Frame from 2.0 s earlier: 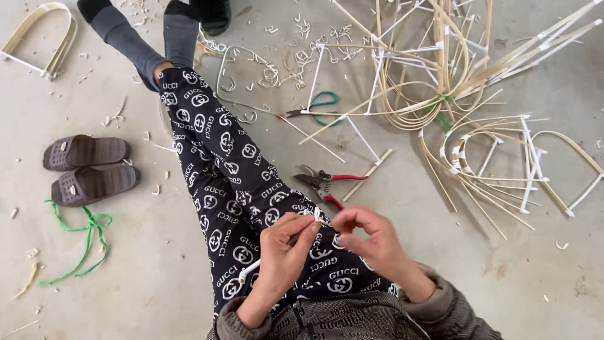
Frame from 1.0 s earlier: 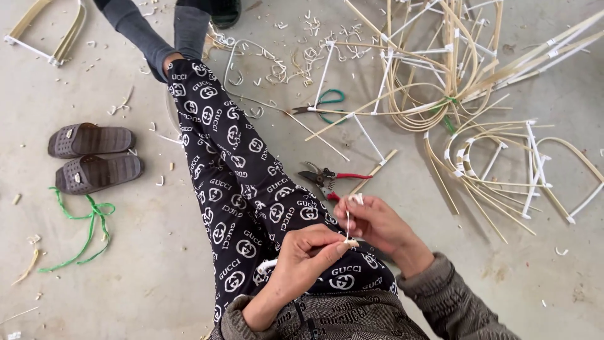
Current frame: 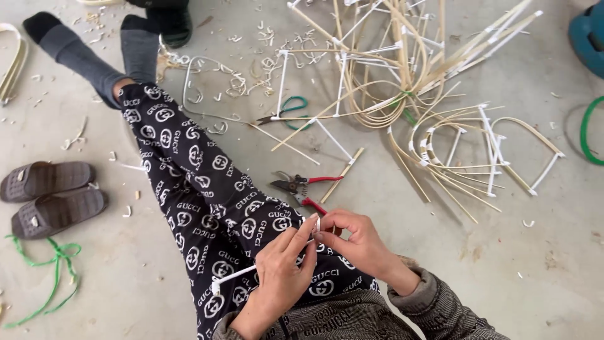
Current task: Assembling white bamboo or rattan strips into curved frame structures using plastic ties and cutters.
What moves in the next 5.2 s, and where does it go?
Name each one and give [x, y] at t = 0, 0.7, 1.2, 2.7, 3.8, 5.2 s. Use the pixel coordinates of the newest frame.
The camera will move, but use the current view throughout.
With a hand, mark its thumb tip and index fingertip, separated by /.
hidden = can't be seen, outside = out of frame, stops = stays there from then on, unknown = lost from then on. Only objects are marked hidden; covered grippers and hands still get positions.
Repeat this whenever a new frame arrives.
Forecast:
white-wrapped stick with tie: [264, 263] [350, 165] [457, 190] [228, 188] hidden hidden
curved bamboo frame with white crossbar: [453, 159] [453, 159] [467, 162] [184, 305] [144, 336] outside
bunch of curved bamboo frames: [459, 142] [459, 142] [469, 148] [429, 179] stops
left hand: [313, 241]/[312, 213] [246, 242]/[227, 210] [215, 227]/[204, 202] [150, 199]/[150, 181] [177, 207]/[169, 191] [166, 226]/[167, 211]
right hand: [318, 237]/[317, 231] [380, 156]/[383, 153] [483, 169]/[483, 166] [263, 152]/[262, 146] [174, 200]/[167, 195] [213, 183]/[207, 186]

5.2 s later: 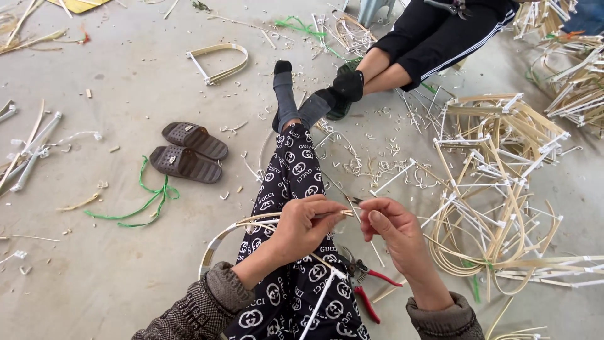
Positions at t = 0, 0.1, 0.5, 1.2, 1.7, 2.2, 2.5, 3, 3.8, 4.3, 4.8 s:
curved bamboo frame with white crossbar: [274, 260] [276, 263] [276, 263] [271, 265] [271, 271] [265, 252] [270, 247] [273, 252] [277, 262] stops
left hand: [338, 216]/[344, 209] [343, 220]/[349, 212] [343, 219]/[350, 207] [340, 225]/[349, 216] [346, 237]/[352, 229] [338, 217]/[340, 210] [338, 212]/[341, 206] [338, 208]/[342, 201] [349, 227]/[354, 216] [348, 219]/[354, 212] [350, 229]/[356, 219]
right hand: [370, 213]/[361, 213] [368, 215]/[359, 211] [361, 216]/[352, 212] [357, 237]/[352, 236] [375, 206]/[367, 215] [355, 232]/[352, 242] [347, 213]/[349, 206] [350, 211]/[343, 203] [373, 200]/[365, 205] [357, 236]/[348, 239] [382, 202]/[374, 207]

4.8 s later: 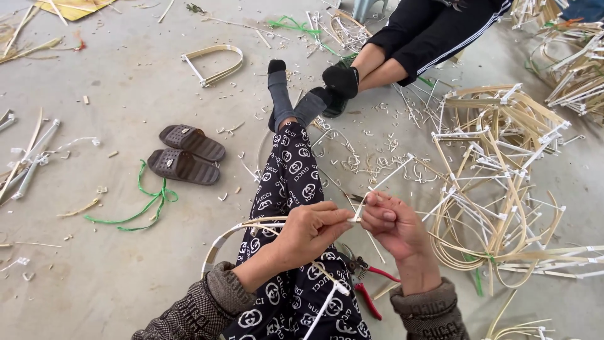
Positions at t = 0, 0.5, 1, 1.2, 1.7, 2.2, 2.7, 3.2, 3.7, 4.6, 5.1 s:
curved bamboo frame with white crossbar: [274, 263] [268, 262] [278, 254] [272, 283] [271, 303] [271, 307] [274, 311] stops
left hand: [346, 226]/[351, 216] [309, 165]/[313, 159] [268, 129]/[272, 124] [285, 179]/[287, 174] [301, 220]/[307, 211] [308, 226]/[315, 214] [311, 224]/[317, 216] [314, 226]/[322, 216] [316, 229]/[323, 220] [319, 233]/[326, 222] [320, 234]/[328, 225]
right hand: [378, 198]/[370, 204] [347, 199]/[336, 199] [326, 159]/[323, 152] [317, 184]/[314, 176] [317, 220]/[312, 214] [325, 224]/[320, 218] [330, 232]/[325, 229] [326, 225]/[330, 219] [328, 230]/[329, 229] [333, 229]/[336, 227] [338, 228]/[337, 227]

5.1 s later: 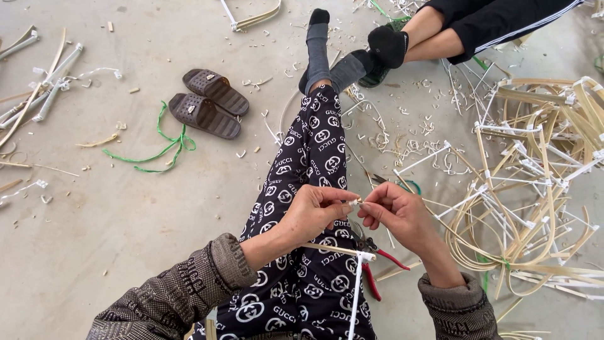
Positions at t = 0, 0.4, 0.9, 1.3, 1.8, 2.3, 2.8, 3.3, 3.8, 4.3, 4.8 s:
curved bamboo frame with white crossbar: [293, 279] [293, 279] [293, 280] [295, 278] [297, 272] [294, 276] [295, 278] [297, 283] [300, 283] [307, 259] [285, 224]
left hand: [349, 209]/[358, 200] [349, 208]/[356, 201] [351, 213]/[356, 205] [353, 216]/[356, 213] [351, 200]/[359, 194] [353, 210]/[362, 206] [355, 216]/[363, 212] [356, 223]/[360, 222] [355, 226]/[358, 230] [340, 206]/[344, 211] [305, 169]/[310, 168]
right hand: [369, 205]/[368, 204] [365, 207]/[367, 208] [356, 208]/[362, 199] [351, 206]/[356, 202] [361, 202]/[367, 196] [362, 215]/[369, 210] [367, 226]/[371, 213] [355, 213]/[362, 208] [360, 220]/[358, 216] [370, 193]/[367, 198] [410, 209]/[415, 196]

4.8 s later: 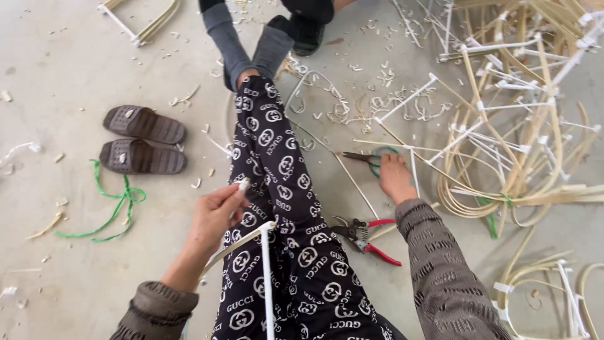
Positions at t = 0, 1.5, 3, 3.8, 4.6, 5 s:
white-wrapped stick with tie: hidden [90, 176] [291, 232] [302, 254] [328, 281] [331, 274]
curved bamboo frame with white crossbar: [241, 260] [129, 153] [253, 268] [258, 260] [273, 264] [276, 263]
green-handled scissors: [373, 160] [367, 222] [355, 209] stops
left hand: [242, 193]/[249, 188] [64, 143]/[53, 123] [242, 277]/[240, 249] [287, 269]/[296, 259] [313, 294]/[319, 287] [306, 282]/[313, 279]
right hand: [385, 173]/[387, 158] [363, 214]/[366, 200] [302, 237]/[303, 237] [335, 267]/[341, 262] [276, 212]/[275, 207] [328, 175]/[331, 175]

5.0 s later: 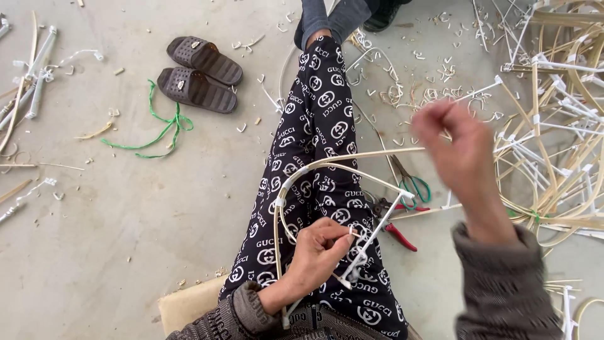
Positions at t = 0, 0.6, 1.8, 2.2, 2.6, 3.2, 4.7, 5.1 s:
white-wrapped stick with tie: [374, 236] [369, 241] [392, 209] [400, 222] [365, 288] [349, 297] [355, 300] [352, 271]
curved bamboo frame with white crossbar: [321, 212] [322, 212] [334, 210] [336, 220] [295, 267] [284, 287] [293, 286] [298, 262]
left hand: [347, 237]/[353, 237] [358, 235]/[360, 231] [356, 200]/[352, 158] [392, 139]/[396, 128] [345, 225]/[341, 211] [352, 274]/[343, 239] [349, 256]/[364, 245] [346, 205]/[358, 197]
right hand: [410, 137]/[414, 137] [368, 226]/[372, 218] [373, 216]/[377, 208] [389, 222]/[392, 214] [372, 253]/[378, 248] [359, 250]/[363, 245] [379, 231]/[382, 232] [416, 229]/[412, 232]

